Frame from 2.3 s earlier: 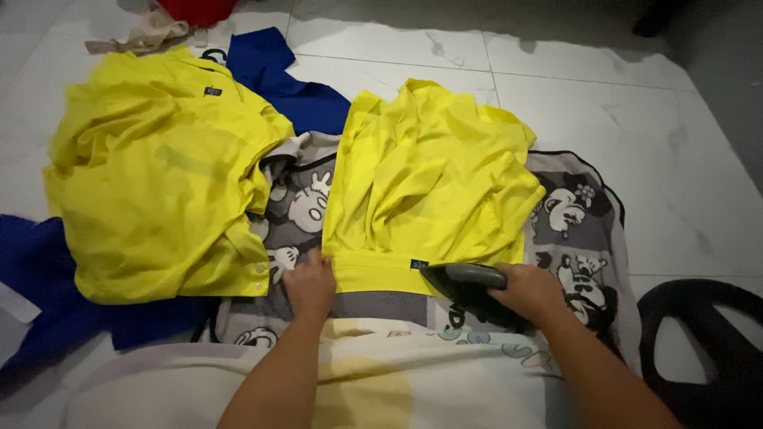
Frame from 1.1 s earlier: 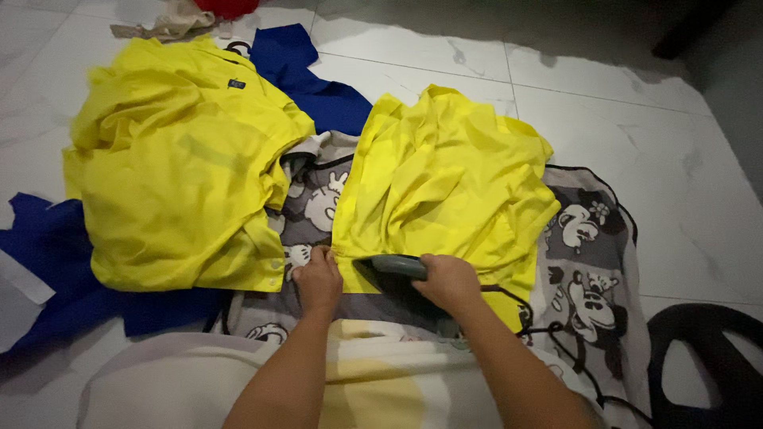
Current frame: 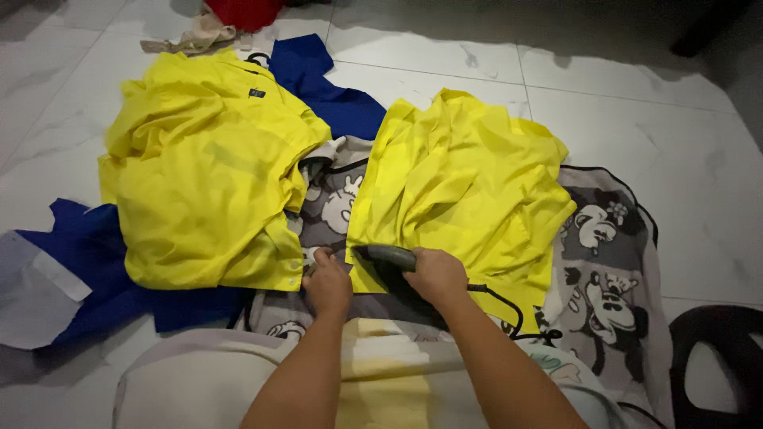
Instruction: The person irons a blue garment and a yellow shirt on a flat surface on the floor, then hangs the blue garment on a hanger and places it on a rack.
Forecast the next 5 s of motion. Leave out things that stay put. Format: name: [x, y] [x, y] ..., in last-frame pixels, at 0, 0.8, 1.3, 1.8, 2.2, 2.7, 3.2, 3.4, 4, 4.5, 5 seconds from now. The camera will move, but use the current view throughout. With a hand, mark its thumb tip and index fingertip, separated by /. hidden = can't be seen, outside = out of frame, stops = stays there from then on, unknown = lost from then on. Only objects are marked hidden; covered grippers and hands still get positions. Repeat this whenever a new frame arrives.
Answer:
dark clothes iron: [397, 274] [395, 277] [392, 281] [393, 273] [379, 300] [387, 284] [480, 296] [511, 305] [475, 295] [403, 281] [404, 278]
left hand: [334, 259]/[326, 253] [332, 260]/[324, 254] [332, 259]/[325, 251] [341, 269]/[323, 255] [318, 263]/[304, 258] [335, 264]/[327, 265] [359, 272]/[347, 274] [355, 269]/[346, 274] [353, 265]/[347, 271] [336, 262]/[327, 265] [347, 265]/[328, 263]
right hand: [405, 276]/[415, 264] [405, 282]/[413, 267] [403, 286]/[415, 275] [402, 276]/[412, 264] [396, 308]/[402, 291] [401, 286]/[409, 273] [495, 299]/[501, 283] [529, 307]/[539, 293] [491, 296]/[495, 279] [415, 279]/[422, 266] [418, 278]/[425, 266]

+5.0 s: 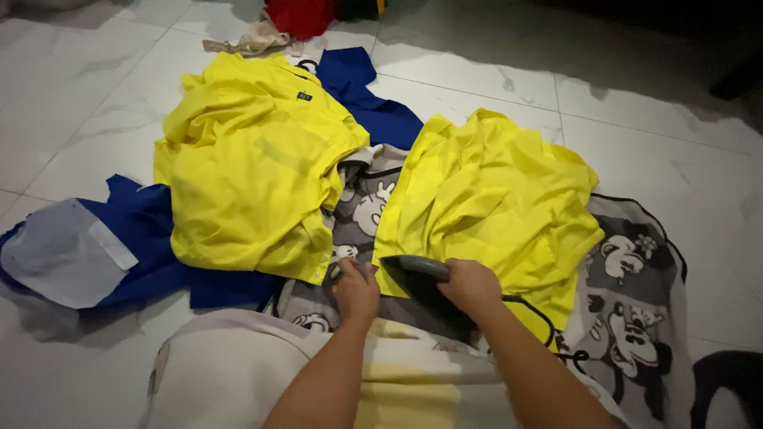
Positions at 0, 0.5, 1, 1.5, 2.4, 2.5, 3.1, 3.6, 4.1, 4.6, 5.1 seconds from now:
dark clothes iron: [427, 285] [521, 318] [536, 325] [428, 293] [455, 298] [477, 305] [533, 323] [415, 287] [412, 284] [513, 313] [554, 336]
left hand: [371, 265]/[353, 262] [373, 275]/[354, 262] [370, 273]/[354, 263] [363, 263]/[347, 263] [369, 269]/[359, 277] [374, 269]/[357, 275] [371, 275]/[359, 280] [353, 264]/[355, 277] [358, 267]/[349, 270] [375, 279]/[360, 267] [372, 278]/[357, 266]
right hand: [441, 285]/[449, 275] [540, 319]/[545, 305] [554, 329]/[562, 314] [443, 297]/[451, 282] [468, 301]/[477, 288] [491, 308]/[500, 293] [549, 328]/[556, 315] [428, 289]/[437, 278] [429, 287]/[435, 276] [532, 319]/[534, 304] [574, 345]/[585, 336]

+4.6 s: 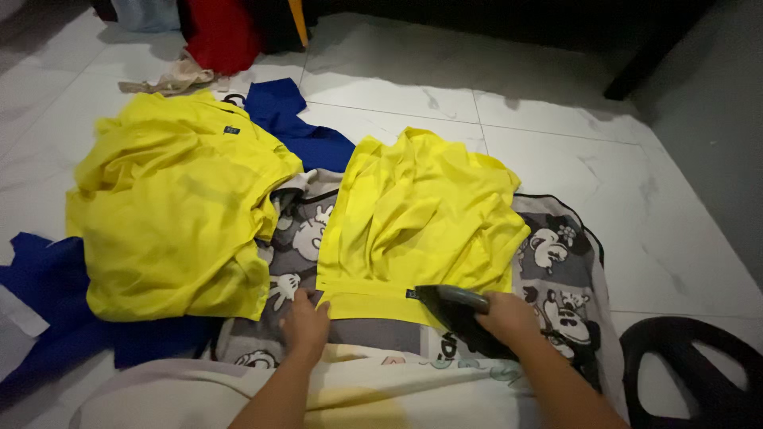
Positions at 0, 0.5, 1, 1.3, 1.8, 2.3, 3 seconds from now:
dark clothes iron: [463, 315] [503, 330] [519, 351] stops
left hand: [326, 304]/[310, 294] [323, 304]/[307, 293] [326, 301]/[306, 292] [396, 293]/[383, 255] [416, 278]/[413, 228] [413, 281]/[411, 232] [416, 282]/[412, 234]
right hand: [479, 318]/[480, 303] [520, 335]/[530, 324] [530, 330]/[550, 308] [476, 299]/[494, 246] [424, 282]/[438, 245] [422, 285]/[435, 249] [419, 290]/[430, 253]

